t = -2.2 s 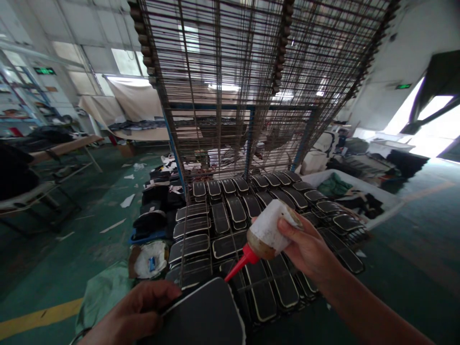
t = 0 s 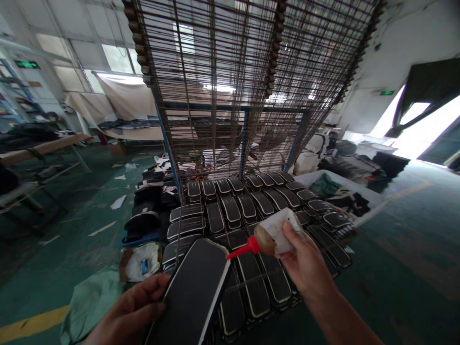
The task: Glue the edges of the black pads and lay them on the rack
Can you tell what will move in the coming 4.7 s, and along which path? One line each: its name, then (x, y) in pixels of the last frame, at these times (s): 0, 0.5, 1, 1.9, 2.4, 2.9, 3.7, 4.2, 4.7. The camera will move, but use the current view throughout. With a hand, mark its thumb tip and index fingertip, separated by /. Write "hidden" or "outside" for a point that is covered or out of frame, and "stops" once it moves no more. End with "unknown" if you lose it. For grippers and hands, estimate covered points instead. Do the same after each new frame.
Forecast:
glue bottle with red nozzle: (276, 235) (272, 235) (262, 246) (248, 267) (257, 255) (253, 269) (242, 265) (221, 276) (237, 262)
black pad with pale edge: (188, 302) (194, 296) (190, 289) (179, 283) (181, 275) (183, 269) (174, 262) (201, 245) (202, 258)
left hand: (171, 303)/(175, 282) (181, 292)/(185, 273) (184, 277)/(184, 262) (171, 263)/(170, 251) unknown
right hand: (284, 221)/(279, 220) (280, 223)/(276, 222) (270, 234)/(267, 226) (257, 259)/(253, 241) (267, 249)/(266, 232) (265, 270)/(262, 246) (250, 253)/(243, 251) (233, 263)/(220, 259) (244, 244)/(233, 247)

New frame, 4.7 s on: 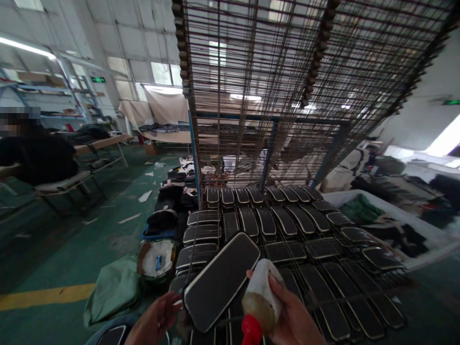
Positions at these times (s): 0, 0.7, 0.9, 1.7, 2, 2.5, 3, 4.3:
glue bottle with red nozzle: (262, 297) (289, 258) (294, 253) (293, 260) (290, 264) (274, 284) (271, 305) (254, 265)
black pad with pale edge: (221, 282) (194, 312) (197, 321) (200, 314) (200, 316) (195, 323) (189, 330) (218, 329)
left hand: (178, 301)/(177, 293) (176, 330)/(188, 284) outside/(190, 294) (175, 339)/(189, 280) (183, 337)/(200, 299) (190, 322)/(203, 296) (190, 306)/(198, 287) (211, 326)/(219, 293)
right hand: (270, 277)/(257, 276) (300, 246)/(290, 236) (305, 245)/(298, 228) (302, 249)/(297, 243) (298, 253)/(294, 247) (284, 273)/(280, 261) (283, 299)/(279, 274) (260, 259)/(263, 249)

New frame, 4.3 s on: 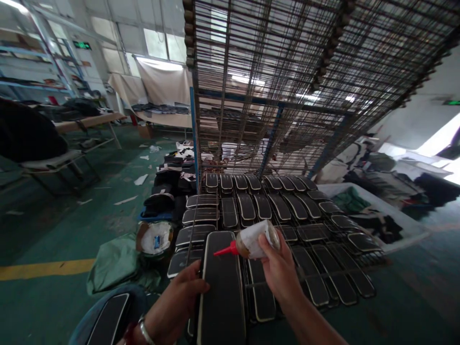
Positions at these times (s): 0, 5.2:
glue bottle with red nozzle: (256, 241) (306, 249)
black pad with pale edge: (109, 320) (206, 319)
left hand: (215, 289)/(221, 264) (171, 325)/(194, 306)
right hand: (262, 235)/(264, 227) (324, 237)/(307, 226)

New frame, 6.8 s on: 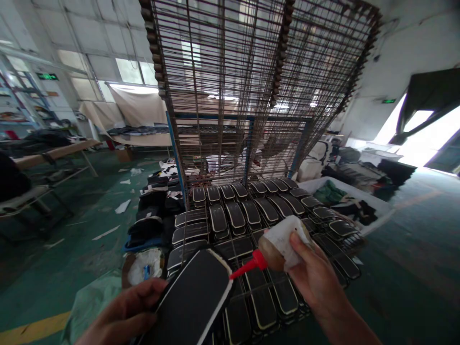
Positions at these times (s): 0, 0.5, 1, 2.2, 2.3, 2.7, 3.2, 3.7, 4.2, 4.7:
glue bottle with red nozzle: (282, 245) (271, 241) (259, 253) (244, 270) (246, 265) (251, 262) (247, 260) (235, 279) (214, 288) (231, 276)
black pad with pale edge: hidden (190, 294) (186, 294) (166, 292) (169, 286) (175, 274) (175, 273) (162, 256) (194, 254) (193, 267)
right hand: (291, 233)/(284, 225) (279, 231)/(276, 228) (267, 242)/(263, 236) (254, 262)/(251, 244) (256, 258)/(254, 241) (261, 257)/(262, 240) (257, 255)/(257, 239) (243, 262)/(232, 260) (225, 273)/(216, 267) (236, 257)/(226, 257)

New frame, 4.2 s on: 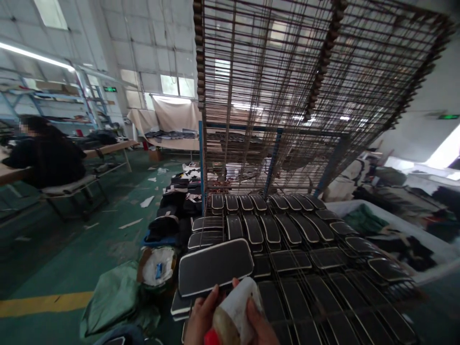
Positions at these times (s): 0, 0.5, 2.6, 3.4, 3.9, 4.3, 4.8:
glue bottle with red nozzle: (236, 314) (257, 306) (299, 259) (299, 258) (301, 265) (301, 277) (288, 309)
black pad with pale edge: (216, 268) (216, 284) hidden hidden hidden hidden (196, 334)
right hand: (249, 300)/(237, 288) (264, 284)/(250, 280) (308, 251)/(302, 234) (309, 247)/(303, 238) (312, 253)/(306, 243) (312, 266)/(308, 258) (301, 298)/(298, 280)

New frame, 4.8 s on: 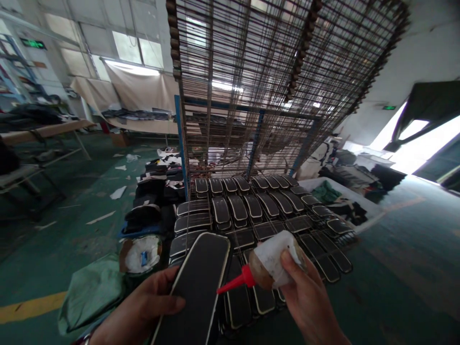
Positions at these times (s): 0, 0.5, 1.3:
glue bottle with red nozzle: (273, 261) (264, 287) (263, 291)
black pad with pale edge: (195, 295) (182, 307) (179, 286)
left hand: (190, 304)/(207, 270) (185, 294)/(194, 274) (178, 266)/(180, 257)
right hand: (284, 250)/(280, 239) (274, 278)/(269, 256) (275, 288)/(272, 264)

